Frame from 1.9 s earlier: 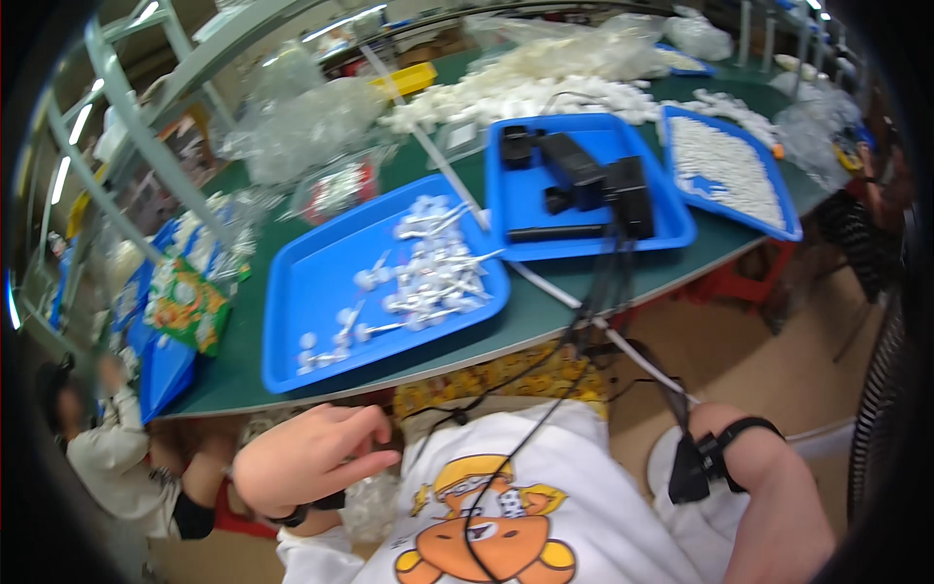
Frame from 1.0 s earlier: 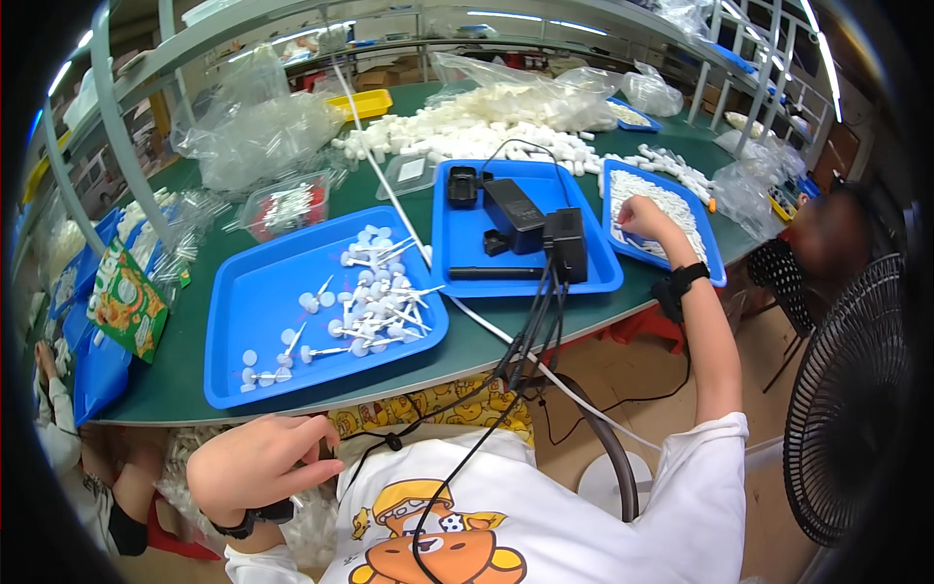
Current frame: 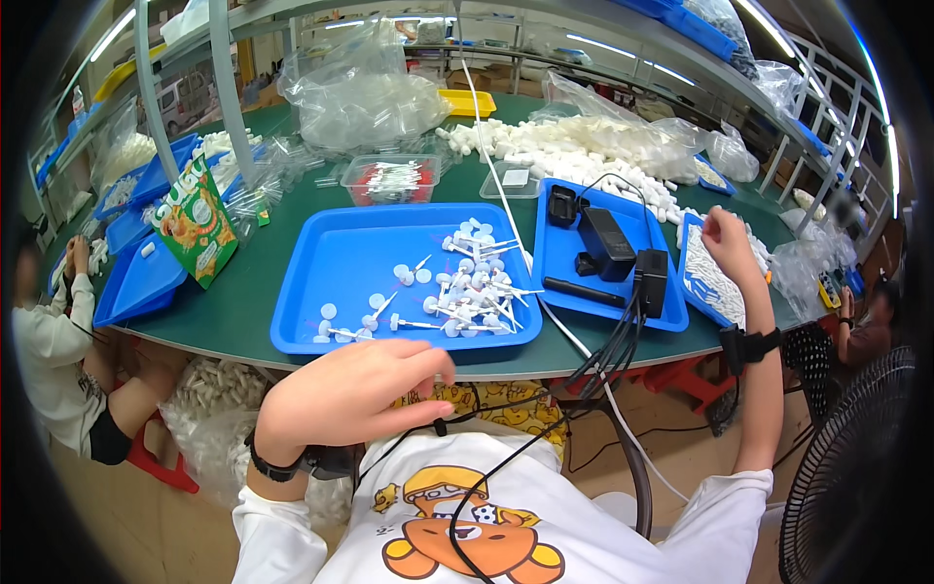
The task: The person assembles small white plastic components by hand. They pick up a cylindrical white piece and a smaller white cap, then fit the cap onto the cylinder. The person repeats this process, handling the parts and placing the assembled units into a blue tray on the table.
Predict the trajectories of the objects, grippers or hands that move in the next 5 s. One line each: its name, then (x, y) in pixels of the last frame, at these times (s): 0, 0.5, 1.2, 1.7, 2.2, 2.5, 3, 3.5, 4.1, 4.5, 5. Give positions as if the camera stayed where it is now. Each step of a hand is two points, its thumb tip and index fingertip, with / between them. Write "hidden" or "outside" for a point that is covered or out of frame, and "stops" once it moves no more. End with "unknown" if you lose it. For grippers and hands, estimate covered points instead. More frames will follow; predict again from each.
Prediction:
small white plastic sleeve: hidden (428, 269) (406, 261) (420, 274) hidden hidden hidden hidden hidden hidden hidden
left hand: (446, 410)/(443, 382) (425, 292)/(424, 266) (396, 252)/(399, 249) (413, 264)/(414, 261) (409, 340)/(402, 316) (399, 333)/(392, 325) (383, 310)/(375, 309) (388, 317)/(379, 313) (352, 317)/(351, 267) (346, 303)/(343, 259) (347, 298)/(348, 262)
right hand: (707, 239)/(709, 233) (448, 287)/(471, 269) (416, 265)/(421, 253) (428, 287)/(439, 268) (664, 216)/(665, 204) (728, 273)/(727, 271) (502, 240)/(494, 233) (475, 240)/(477, 229) (576, 179)/(574, 155) (553, 190)/(551, 166) (551, 184)/(553, 166)

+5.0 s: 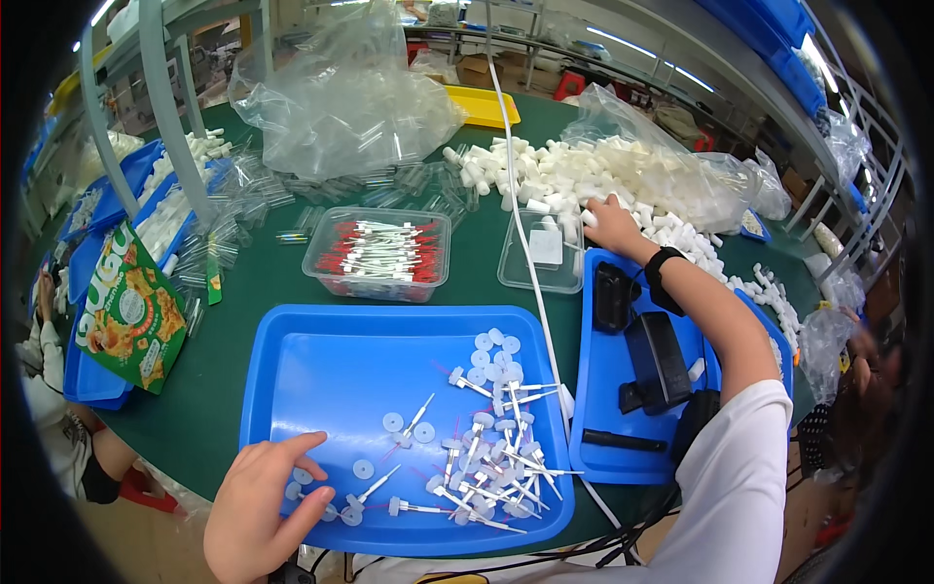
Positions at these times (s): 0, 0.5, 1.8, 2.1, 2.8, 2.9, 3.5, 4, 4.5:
handful of white cylinders: (595, 215) (602, 219) (418, 382) stops
handful of white cylinders: hidden hidden hidden hidden (560, 194) (561, 195) (557, 196) (553, 195) (588, 152)
left hand: (326, 499)/(318, 445) (326, 490)/(321, 451) (368, 518)/(375, 492) (363, 521)/(376, 492) (355, 502)/(367, 476) (356, 502)/(368, 477) (361, 503)/(370, 478) (360, 499)/(366, 474) (364, 507)/(374, 479)
right hand: (584, 232)/(587, 207) (606, 218)/(607, 208) (557, 227)/(531, 233) (608, 208)/(613, 195) (549, 208)/(563, 180) (548, 208)/(562, 180) (553, 209)/(551, 181) (552, 203)/(550, 182) (580, 163)/(580, 147)

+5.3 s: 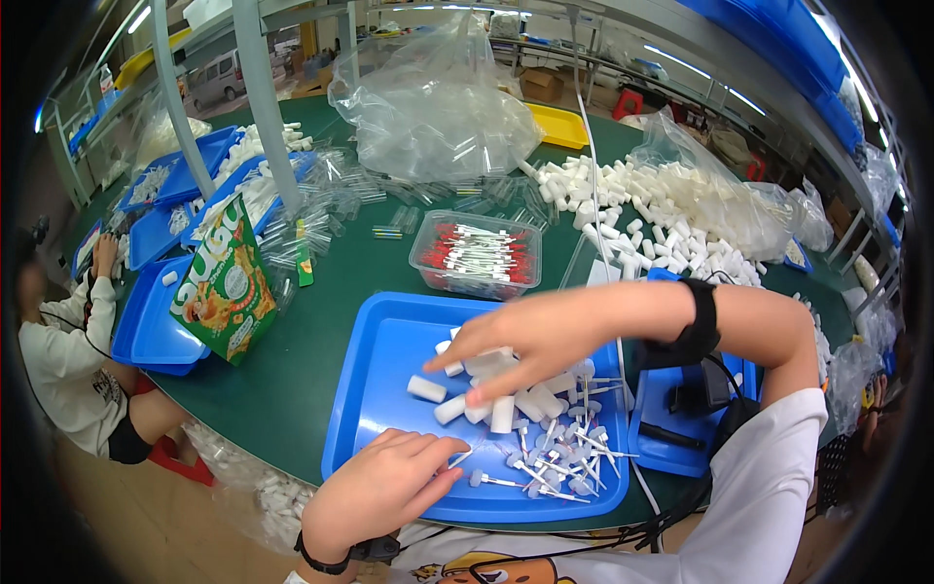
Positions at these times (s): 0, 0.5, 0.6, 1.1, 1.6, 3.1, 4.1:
handful of clear tubes: hidden hidden (499, 192) (499, 198) (505, 196) (410, 360) (410, 360)
left hand: (457, 475)/(458, 456) (444, 466)/(448, 448) (440, 464)/(444, 446) (439, 458)/(443, 440) (437, 456)/(441, 439) (415, 446)/(414, 427) (421, 438)/(411, 425)
right hand: (481, 404)/(442, 368) (542, 247)/(496, 198) (529, 244)/(495, 202) (495, 227)/(500, 203) (502, 205)/(513, 192) (443, 316)/(430, 283) (343, 250)/(334, 206)

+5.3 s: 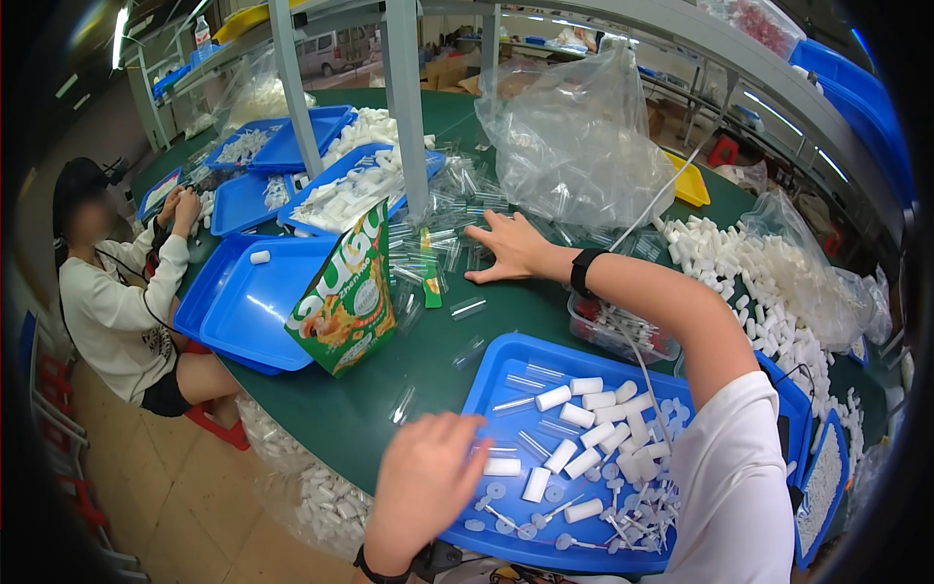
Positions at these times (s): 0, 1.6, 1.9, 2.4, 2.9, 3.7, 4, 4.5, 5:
handful of clear tubes: (479, 231) (532, 417) (523, 418) stops
white plastic cylinder: (584, 511) (584, 511) (584, 511) (584, 511) (589, 497) (610, 514) outside outside outside
white cap with stem and red wires: hidden hidden hidden hidden hidden (674, 574) outside outside outside
left hand: (482, 446)/(474, 427) (500, 463)/(498, 438) (506, 464)/(501, 445) (512, 463)/(510, 443) (590, 503)/(591, 485) (595, 524)/(624, 503) outside/(649, 583) outside outside
right hand: (472, 279)/(472, 234) (561, 412)/(515, 388) (586, 354)/(567, 336) (767, 478)/(773, 464) (637, 518)/(642, 506) (669, 583)/(679, 563) outside outside outside

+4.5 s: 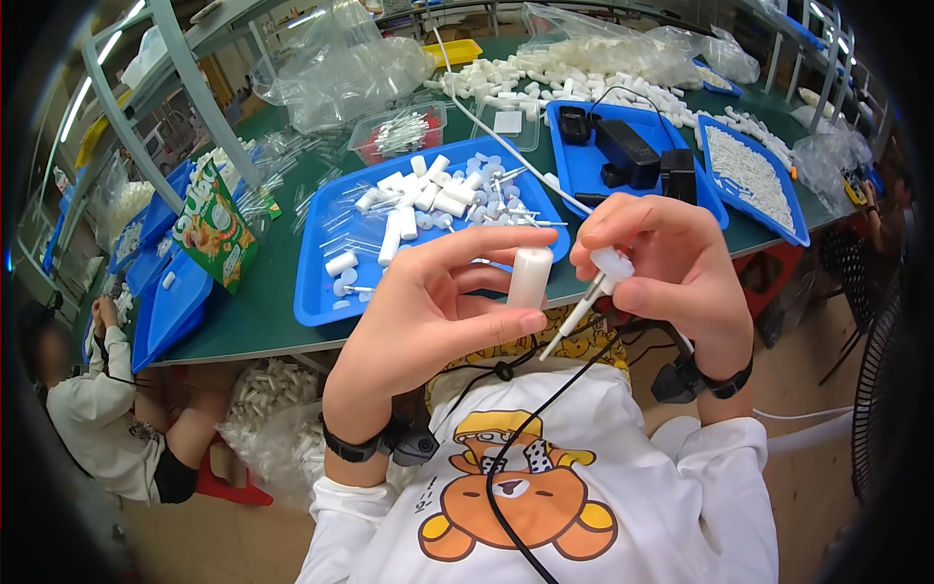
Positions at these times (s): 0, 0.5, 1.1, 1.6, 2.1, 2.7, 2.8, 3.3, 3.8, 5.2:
white plastic cylinder: (528, 280) (530, 288) (543, 293) (539, 305) (545, 312) (536, 304) (530, 301) (523, 282) (551, 291) (653, 277)
white cap with stem and red wires: (601, 277) (578, 327) (567, 296) (559, 289) (563, 291) (561, 283) (555, 283) (550, 271) (570, 283) (706, 273)
left hand: (541, 325)/(545, 235) (533, 310)/(536, 239) (545, 310)/(551, 249) (536, 322)/(543, 257) (540, 337)/(544, 269) (551, 327)/(533, 280) (552, 320)/(531, 278) (530, 301)/(516, 273) (541, 305)/(533, 286) (313, 214)/(303, 211)
right hand: (619, 307)/(592, 242) (586, 361)/(565, 314) (565, 327)/(563, 279) (579, 303)/(560, 268) (585, 306)/(557, 272) (583, 296)/(554, 262) (578, 299)/(552, 263) (566, 290)/(553, 251) (549, 330)/(546, 260) (656, 273)/(664, 247)

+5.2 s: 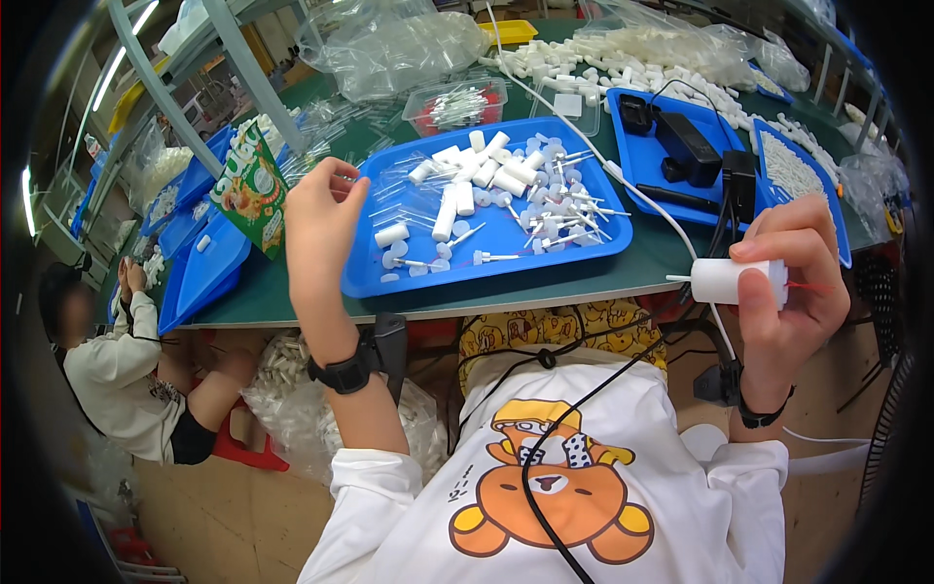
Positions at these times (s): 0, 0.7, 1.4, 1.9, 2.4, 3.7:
white plastic cylinder: (728, 280) (706, 271) (716, 308) (674, 306) (657, 309) (615, 295)
white cap with stem and red wires: (776, 283) (752, 276) (774, 315) (727, 317) (693, 302) (625, 268)
clear tube: hidden (404, 197) (609, 320) (628, 302) (618, 320) (588, 337)
left hand: (366, 181)/(354, 177) (411, 196)/(393, 195) (606, 338)/(648, 273) (621, 331)/(642, 272) (642, 361)/(619, 309) (625, 266)/(623, 323)
right hand: (730, 277)/(741, 251) (708, 282)/(721, 247) (732, 365)/(723, 284) (655, 335)/(681, 280) (651, 342)/(642, 280) (659, 285)/(573, 230)

